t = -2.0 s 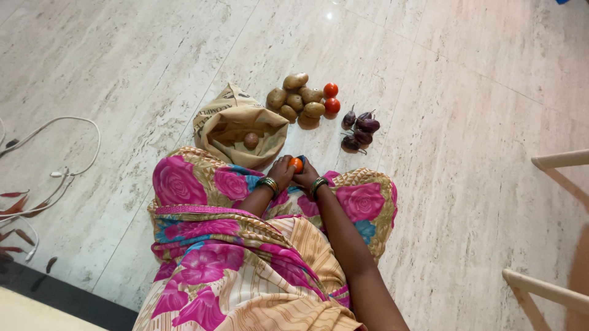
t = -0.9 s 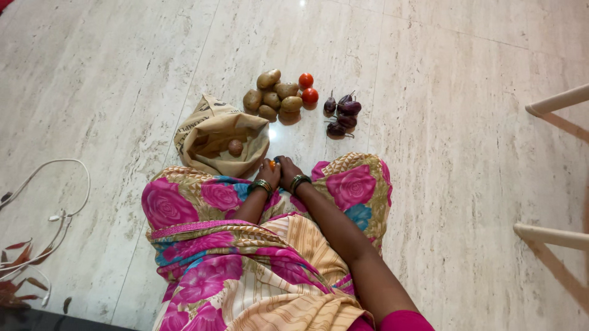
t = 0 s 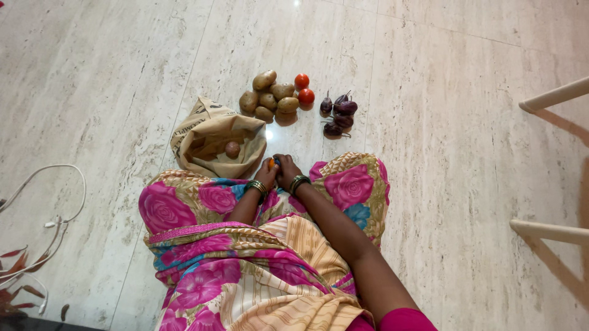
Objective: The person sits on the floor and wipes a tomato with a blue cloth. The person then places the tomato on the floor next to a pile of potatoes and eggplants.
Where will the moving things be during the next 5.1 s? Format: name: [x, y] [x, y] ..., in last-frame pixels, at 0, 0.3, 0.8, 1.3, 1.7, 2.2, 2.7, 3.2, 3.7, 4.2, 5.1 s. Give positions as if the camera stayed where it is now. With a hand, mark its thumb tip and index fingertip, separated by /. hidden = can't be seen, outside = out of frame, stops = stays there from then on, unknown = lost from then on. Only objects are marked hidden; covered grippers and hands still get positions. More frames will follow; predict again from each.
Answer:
red-orange tomato: [271, 164] [261, 163] [271, 164] [272, 168] [261, 164] [275, 178] [276, 173] [277, 168] [283, 168] [289, 169] [281, 171]
small blue cloth: [277, 162] [268, 165] [276, 164] [276, 163] [284, 159] [280, 161] [264, 164] [272, 163] [280, 162] [287, 161] hidden
left hand: [278, 163]/[272, 154] [268, 159]/[261, 157] [280, 165]/[270, 157] [278, 158]/[270, 159] [253, 153]/[258, 156] [279, 172]/[277, 166] [272, 161]/[267, 160] [273, 152]/[276, 162] [260, 149]/[268, 158] [284, 164]/[284, 161] [278, 165]/[272, 174]
right hand: [276, 172]/[275, 155] [270, 179]/[267, 157] [273, 176]/[277, 159] [269, 178]/[275, 160] [282, 161]/[278, 146] [279, 164]/[277, 152] [270, 180]/[266, 159] [273, 176]/[270, 164] [273, 174]/[265, 159] [278, 180]/[276, 164] [274, 182]/[278, 167]

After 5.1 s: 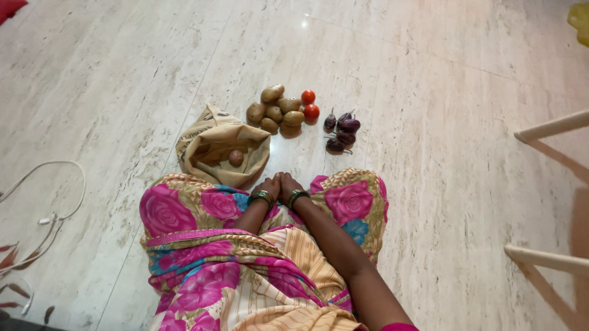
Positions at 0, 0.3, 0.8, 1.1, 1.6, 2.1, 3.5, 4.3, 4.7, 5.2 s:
left hand: [277, 174]/[270, 183] [278, 172]/[273, 180] [277, 172]/[273, 185] [279, 174]/[280, 168] [285, 176]/[280, 172] [282, 172]/[275, 183] [279, 166]/[275, 168] [264, 158]/[265, 168] [276, 163]/[276, 168] [285, 170]/[280, 170]
right hand: [273, 191]/[277, 176] [274, 185]/[280, 172] [274, 199]/[277, 181] [276, 192]/[280, 176] [278, 191]/[284, 177] [278, 196]/[280, 178] [277, 187]/[277, 170] [280, 181]/[275, 173] [283, 174]/[275, 164] [287, 169]/[281, 161]

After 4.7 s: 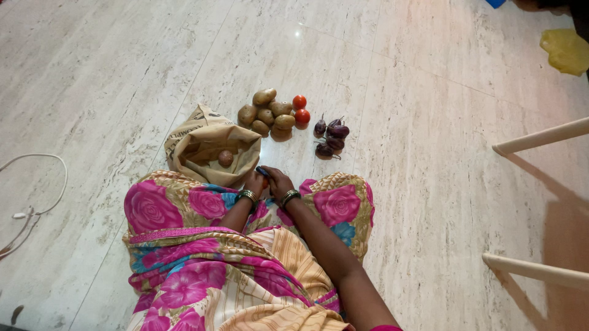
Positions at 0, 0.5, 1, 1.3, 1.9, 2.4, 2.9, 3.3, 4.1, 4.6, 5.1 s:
small blue cloth: [262, 172] [272, 171] [263, 174] [275, 176] hidden hidden [283, 173] [273, 171] [263, 177] [270, 172] [253, 175]
left hand: [265, 166]/[264, 171] [274, 174]/[268, 174] [263, 165]/[258, 166] [270, 175]/[270, 174] [268, 173]/[268, 172] [263, 169]/[257, 173] [255, 163]/[259, 168] [266, 165]/[266, 170] [263, 170]/[259, 164] [265, 172]/[263, 174] [254, 165]/[251, 167]
right hand: [271, 177]/[264, 167] [275, 173]/[270, 165] [259, 191]/[265, 164] [265, 191]/[268, 176] [263, 192]/[264, 179] [262, 192]/[266, 171] [279, 176]/[275, 161] [276, 176]/[270, 165] [264, 191]/[264, 169] [265, 192]/[266, 176] [256, 192]/[254, 168]

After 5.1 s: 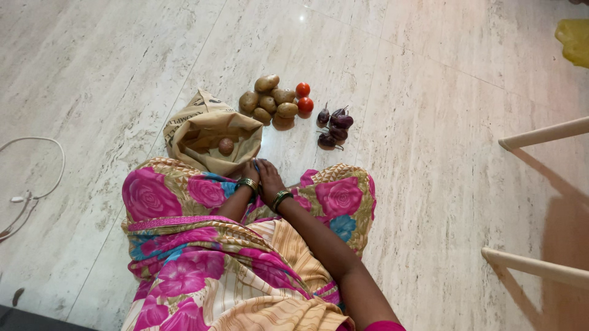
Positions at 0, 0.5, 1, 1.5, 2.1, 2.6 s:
small blue cloth: [256, 166] [271, 165] [277, 166] [259, 167] [264, 168] [277, 163]
left hand: [257, 155]/[254, 158] [266, 160]/[263, 160] [273, 167]/[270, 166] [258, 154]/[256, 158] [261, 154]/[260, 156] [274, 164]/[272, 163]
right hand: [259, 183]/[258, 159] [267, 178]/[272, 159] [268, 183]/[271, 168] [264, 181]/[260, 159] [266, 181]/[265, 159] [265, 182]/[267, 166]

